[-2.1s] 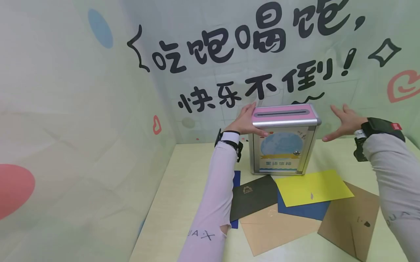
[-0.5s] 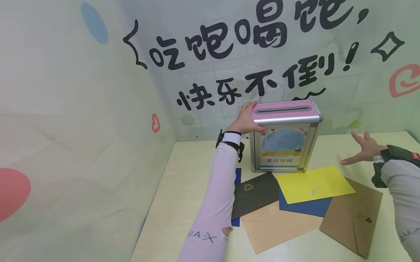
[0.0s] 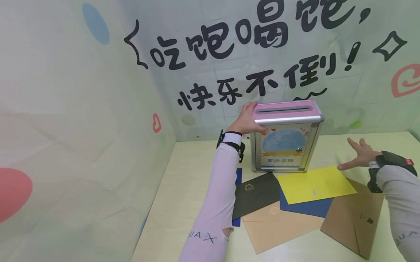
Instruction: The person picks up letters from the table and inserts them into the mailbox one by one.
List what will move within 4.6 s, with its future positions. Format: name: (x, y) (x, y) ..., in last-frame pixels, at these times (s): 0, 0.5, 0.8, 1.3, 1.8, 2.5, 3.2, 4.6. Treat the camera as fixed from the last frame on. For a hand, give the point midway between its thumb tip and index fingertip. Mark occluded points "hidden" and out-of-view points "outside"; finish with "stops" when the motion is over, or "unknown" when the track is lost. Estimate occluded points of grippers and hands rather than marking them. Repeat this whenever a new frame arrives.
right hand: (337, 152) (333, 155) (329, 157) (322, 162) (319, 167) (321, 173) (319, 177) (316, 179)

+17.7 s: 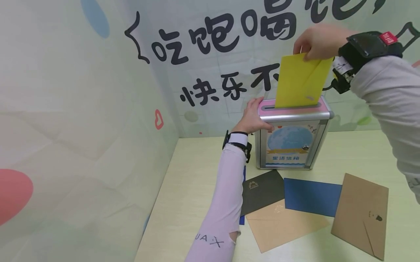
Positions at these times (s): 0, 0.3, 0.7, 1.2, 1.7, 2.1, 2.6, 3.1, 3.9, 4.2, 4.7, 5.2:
yellow envelope: hidden (298, 96) (294, 95) (291, 99) (291, 102) hidden hidden hidden hidden hidden hidden hidden

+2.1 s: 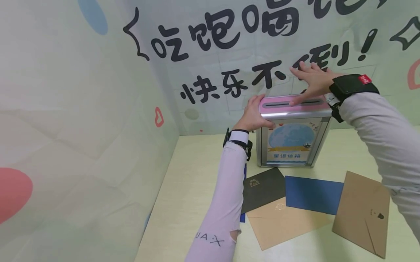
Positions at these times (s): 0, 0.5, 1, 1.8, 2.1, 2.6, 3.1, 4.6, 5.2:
left hand: (264, 111) (264, 110) (264, 111) (259, 105) (247, 106) (237, 121) (242, 138) (251, 174) unknown
right hand: (285, 86) (296, 98) (296, 107) stops

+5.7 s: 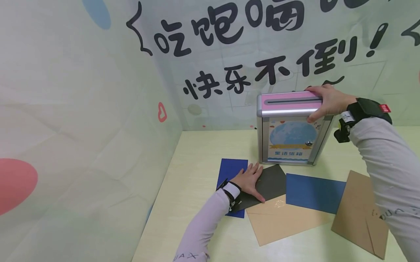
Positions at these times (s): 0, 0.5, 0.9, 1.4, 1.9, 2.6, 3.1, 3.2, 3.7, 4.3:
black envelope with gold emblem: (257, 187) (258, 187) (257, 185) (256, 183) (258, 187) (255, 186) (257, 180) (257, 179) (261, 176) (266, 169)
left hand: (259, 180) (259, 182) (259, 181) (257, 179) (255, 178) (249, 169) (249, 164) (250, 163) (252, 161) (252, 156)

